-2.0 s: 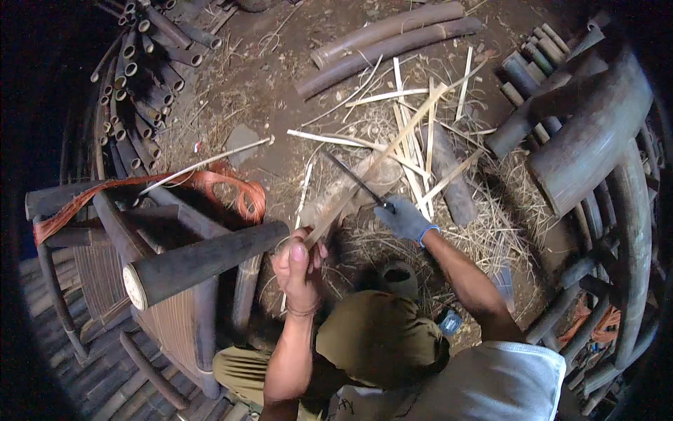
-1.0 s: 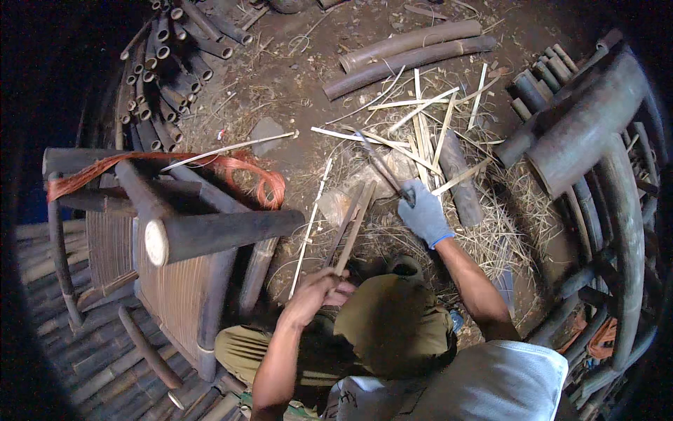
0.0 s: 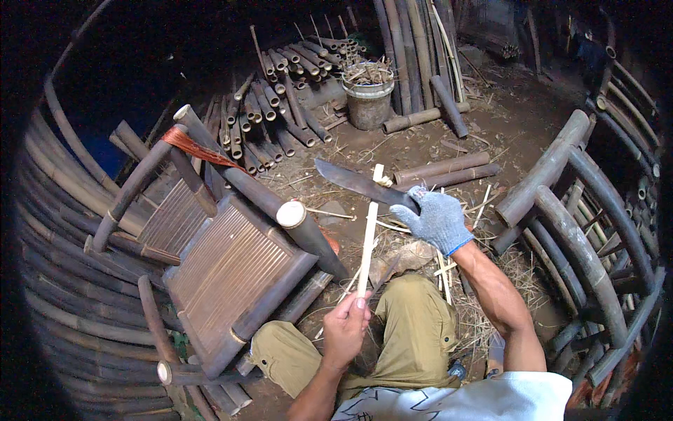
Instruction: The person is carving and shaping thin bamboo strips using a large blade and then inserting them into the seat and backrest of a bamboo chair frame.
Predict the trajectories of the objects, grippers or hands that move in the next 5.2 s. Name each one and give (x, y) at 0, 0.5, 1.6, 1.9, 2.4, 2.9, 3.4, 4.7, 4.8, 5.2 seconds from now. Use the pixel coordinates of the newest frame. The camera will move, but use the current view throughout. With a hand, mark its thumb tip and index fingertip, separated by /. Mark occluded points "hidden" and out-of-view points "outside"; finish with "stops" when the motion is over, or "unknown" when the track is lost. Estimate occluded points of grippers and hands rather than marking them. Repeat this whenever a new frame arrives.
large machete with wooden handle: (381, 193) (377, 153) (365, 168) (329, 268) (337, 225) (347, 177) (313, 232) (413, 229) (417, 247) (407, 234)
thin flat bamboo strip: (369, 237) (343, 247) (353, 251) (335, 225) (378, 285) (337, 308) (307, 214) (156, 196) (167, 173) (163, 196)
left hand: (361, 297)/(369, 291) (341, 310)/(351, 303) (343, 323)/(341, 303) (330, 300)/(334, 279) (351, 346)/(357, 328) (331, 277)/(319, 264) (312, 285)/(315, 271) (145, 204)/(166, 181) (152, 171)/(168, 170) (181, 178)/(179, 184)
right hand: (391, 211)/(414, 205) (392, 186)/(410, 189) (381, 195)/(402, 195) (352, 271)/(374, 255) (409, 153)/(417, 161) (333, 226)/(334, 237) (336, 249)/(357, 237) (418, 241)/(429, 236) (419, 254)/(428, 247) (446, 235)/(451, 219)

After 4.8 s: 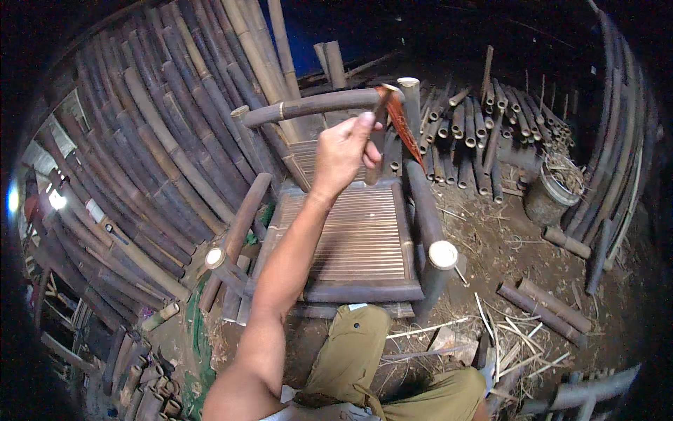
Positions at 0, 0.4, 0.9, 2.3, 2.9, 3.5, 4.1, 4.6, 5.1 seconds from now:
large machete with wooden handle: (484, 353) (491, 338) (504, 301) (368, 150) (356, 140) (390, 188) (337, 135) (336, 125) (365, 183)
thin flat bamboo strip: (376, 132) (344, 136) (330, 138) (332, 132) (330, 133) (333, 134) (329, 134) (329, 140) (330, 139)
left hand: (367, 119)/(378, 129) (372, 136)/(365, 138) (362, 135)/(352, 140) (355, 128)/(350, 125) (355, 131)/(352, 128) (363, 127)/(356, 129) (314, 154)/(304, 130) (309, 161)/(303, 136) (323, 162)/(330, 146)
right hand: (479, 360)/(490, 360) (510, 366)/(525, 357) (504, 289)/(531, 273) (372, 183)/(390, 168) (367, 173)/(382, 158) (387, 225)/(405, 212) (366, 167)/(364, 147) (362, 154)/(360, 137) (386, 225)/(383, 199)

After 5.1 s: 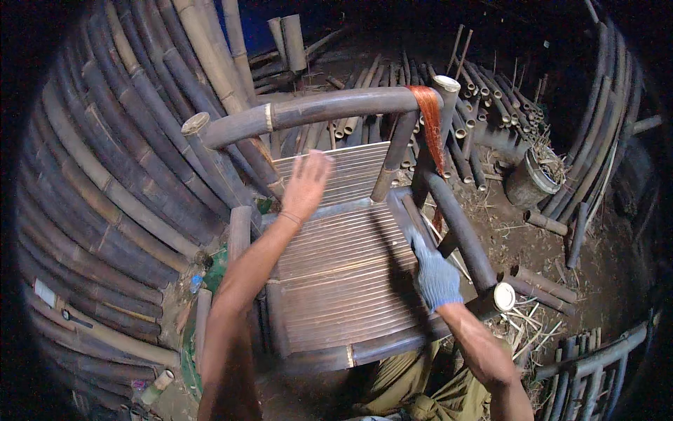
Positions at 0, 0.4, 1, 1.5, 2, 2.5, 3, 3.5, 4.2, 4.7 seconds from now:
large machete with wooden handle: (419, 232) (416, 264) (425, 278) stops
bundle of orange binding strands: (432, 126) (432, 126) (432, 126) (432, 126) (432, 126) (432, 126) (432, 126) (432, 126) (425, 139) (433, 136)
left hand: (321, 184)/(329, 161) (359, 199)/(359, 199) (313, 139)/(318, 141) (316, 144)/(314, 127) (322, 150)/(319, 149) (320, 152)/(322, 132) (320, 158)/(318, 136) (416, 127)/(410, 124) (408, 158)/(411, 159) (428, 184)/(431, 185)
right hand: (424, 262)/(418, 233) (391, 242)/(423, 203) (349, 160)/(351, 142) (355, 139)/(359, 142) (343, 138)/(337, 131) (358, 176)/(368, 164) (401, 194)/(402, 187) (437, 205)/(453, 192) (441, 200)/(449, 193) (448, 154)/(448, 147)

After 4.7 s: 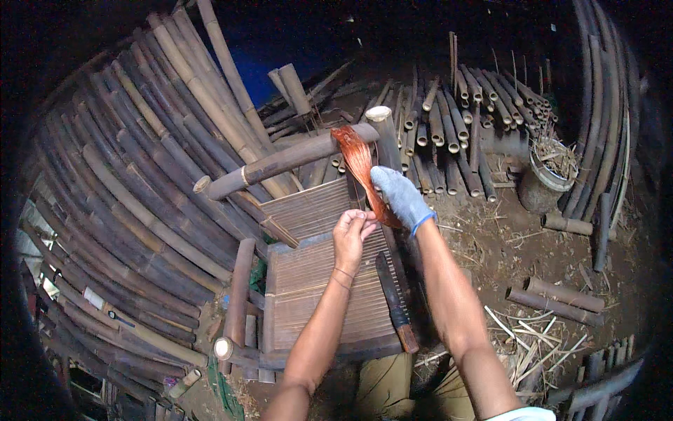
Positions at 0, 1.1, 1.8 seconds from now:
left hand: (361, 213)/(366, 213) (376, 165)/(376, 167) (344, 118)/(336, 124)
right hand: (375, 184)/(382, 176) (405, 171)/(399, 178) (528, 169)/(522, 158)

